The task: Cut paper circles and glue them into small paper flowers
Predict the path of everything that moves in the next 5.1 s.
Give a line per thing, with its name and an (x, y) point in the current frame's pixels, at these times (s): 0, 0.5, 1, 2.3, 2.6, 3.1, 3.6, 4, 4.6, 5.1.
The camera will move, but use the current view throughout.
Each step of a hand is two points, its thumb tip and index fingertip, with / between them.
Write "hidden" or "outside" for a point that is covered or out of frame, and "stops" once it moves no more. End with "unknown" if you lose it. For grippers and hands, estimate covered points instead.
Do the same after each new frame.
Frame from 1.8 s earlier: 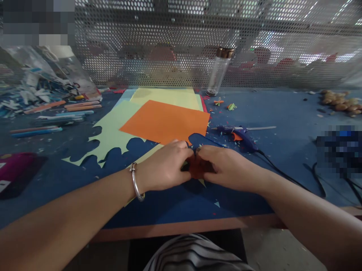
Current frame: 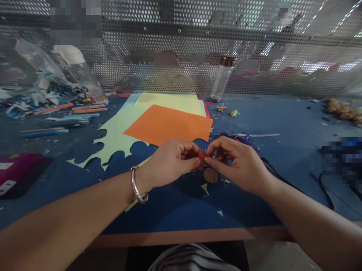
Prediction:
left hand: (206, 161)/(205, 162) (206, 166)/(203, 162) (204, 161)/(200, 162) (203, 160)/(201, 165) (203, 162)/(201, 166) (199, 171)/(196, 168) (199, 164)/(198, 164) (199, 164)/(198, 162) (202, 161)/(204, 149) (203, 149)/(199, 149)
right hand: (207, 159)/(209, 158) (205, 160)/(208, 158) (204, 159)/(204, 160) (208, 162)/(209, 164) (213, 166)/(213, 168) (213, 170)/(214, 172) (211, 164)/(206, 163) (210, 161)/(207, 164) (214, 166)/(213, 169) (211, 159)/(207, 157)

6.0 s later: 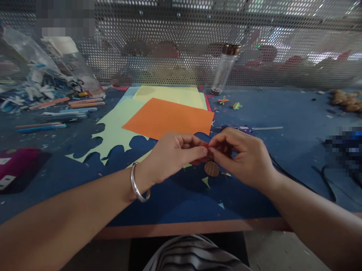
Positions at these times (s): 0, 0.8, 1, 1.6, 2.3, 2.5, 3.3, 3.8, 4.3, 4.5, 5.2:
small light green paper circle: (186, 166) (186, 166) (186, 166) (186, 166) (186, 166) (186, 166) (189, 162) (205, 150) (205, 148) (205, 146) (206, 145)
left hand: (211, 151)/(210, 153) (208, 152)/(207, 156) (208, 153)/(205, 157) (208, 160)/(204, 164) (208, 154)/(205, 158) (195, 159)/(192, 153) (187, 162)/(187, 162) (207, 153)/(201, 150) (206, 147)/(198, 145) (206, 148)/(197, 145) (209, 156)/(201, 146)

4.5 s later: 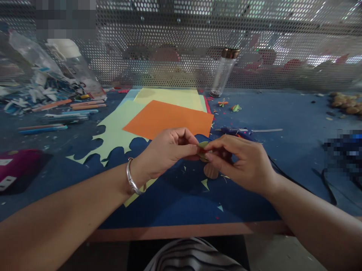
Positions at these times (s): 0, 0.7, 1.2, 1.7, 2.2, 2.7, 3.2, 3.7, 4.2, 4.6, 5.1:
small orange paper circle: (205, 156) (206, 154) (205, 153) (203, 150) (205, 149) (202, 152) (206, 156) (206, 153) (201, 147) (200, 146) (197, 141)
small light green paper circle: (203, 148) (205, 147) (204, 148) (202, 144) (204, 143) (203, 148) (208, 147) (211, 145) (204, 139) (202, 137) (198, 134)
blue hot glue gun: (242, 133) (242, 133) (242, 133) (242, 133) (242, 133) (242, 133) (242, 133) (242, 133) (245, 135) (244, 134) (246, 122)
left hand: (204, 150)/(196, 147) (208, 158)/(200, 149) (205, 158)/(200, 149) (205, 149)/(196, 144) (211, 152)/(196, 137) (204, 151)/(190, 137) (213, 153)/(202, 144) (210, 151)/(208, 146) (197, 145)/(203, 143) (194, 144)/(202, 140) (191, 141)/(197, 136)
right hand: (209, 155)/(206, 153) (212, 151)/(209, 154) (211, 151)/(209, 154) (207, 149)/(209, 150) (209, 150)/(211, 153) (209, 148)/(208, 154) (215, 145)/(215, 152) (219, 139)/(220, 146) (244, 144)/(253, 139) (239, 139)/(248, 135) (246, 138)/(259, 127)

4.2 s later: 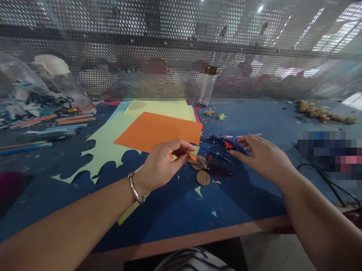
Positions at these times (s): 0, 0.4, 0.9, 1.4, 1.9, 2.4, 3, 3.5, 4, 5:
small orange paper circle: (192, 157) (191, 155) (188, 151) (190, 151) (192, 151) (192, 151) (191, 150) (190, 149) (189, 148) (193, 161)
small light green paper circle: (194, 150) (193, 148) (189, 145) (190, 144) (191, 145) (191, 144) (190, 144) (190, 144) (189, 143) (191, 157)
blue hot glue gun: (231, 142) (230, 140) (229, 131) (226, 135) (225, 136) (224, 136) (225, 136) (226, 135) (231, 135) (231, 144)
left hand: (188, 155)/(194, 153) (186, 154)/(193, 150) (183, 151)/(188, 146) (184, 151)/(188, 146) (185, 152)/(187, 145) (186, 151)/(185, 144) (185, 150)/(182, 146) (188, 150)/(187, 146) (193, 149)/(185, 148) (195, 162)/(190, 159)
right hand: (231, 150)/(238, 145) (226, 146)/(234, 142) (231, 145)/(241, 135) (231, 150)/(238, 139) (231, 149)/(237, 142) (233, 148)/(237, 143) (233, 148)/(237, 143) (232, 148)/(237, 142) (232, 145)/(239, 140) (196, 159)/(196, 164)

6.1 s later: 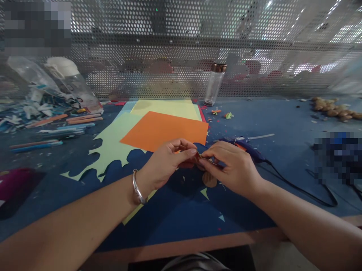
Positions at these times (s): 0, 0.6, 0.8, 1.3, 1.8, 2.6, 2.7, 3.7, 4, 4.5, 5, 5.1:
small light green paper circle: (199, 156) (199, 157) (200, 156) (201, 156) (202, 156) (205, 158) (205, 158) (205, 158) (203, 158) stops
left hand: (200, 150)/(195, 152) (201, 151)/(195, 152) (201, 152)/(195, 151) (202, 153)/(195, 153) (206, 159)/(196, 156) (205, 160)/(200, 160) (205, 158)/(200, 160) (203, 161)/(199, 166) (203, 160)/(202, 158) (204, 166)/(201, 150) (206, 168)/(201, 144) (205, 166)/(200, 144)
right hand: (203, 159)/(204, 162) (202, 163)/(204, 163) (204, 160)/(204, 163) (206, 158)/(205, 164) (208, 160)/(204, 164) (214, 163)/(211, 166) (213, 163)/(211, 166) (215, 162)/(213, 168) (213, 161)/(211, 166) (212, 160)/(208, 164) (210, 162)/(208, 166) (209, 162)/(208, 166)

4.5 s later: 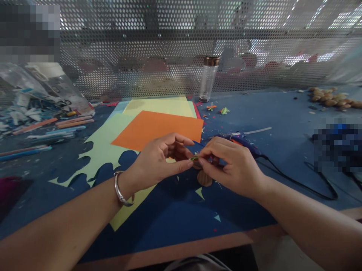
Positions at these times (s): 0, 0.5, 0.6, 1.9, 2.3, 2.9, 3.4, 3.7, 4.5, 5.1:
small light green paper circle: (195, 159) (194, 162) (194, 160) (189, 153) (183, 150) (183, 149) (181, 161) (183, 164) stops
blue hot glue gun: (236, 139) (236, 139) (236, 139) (236, 139) (236, 139) (234, 138) (210, 137) (204, 139) stops
left hand: (195, 165)/(192, 148) (197, 168)/(192, 143) (196, 166)/(191, 142) (190, 151)/(179, 140) (183, 152)/(170, 148) (182, 147)/(182, 148) (178, 157)/(180, 151) (179, 161)/(180, 153) stops
right hand: (204, 159)/(200, 163) (201, 161)/(200, 165) (201, 161)/(200, 165) (205, 163)/(199, 165) (223, 146)/(226, 143) (234, 144)/(241, 138) (223, 145)/(230, 140) (221, 146)/(229, 146) (220, 147)/(231, 151) (220, 147)/(231, 153)

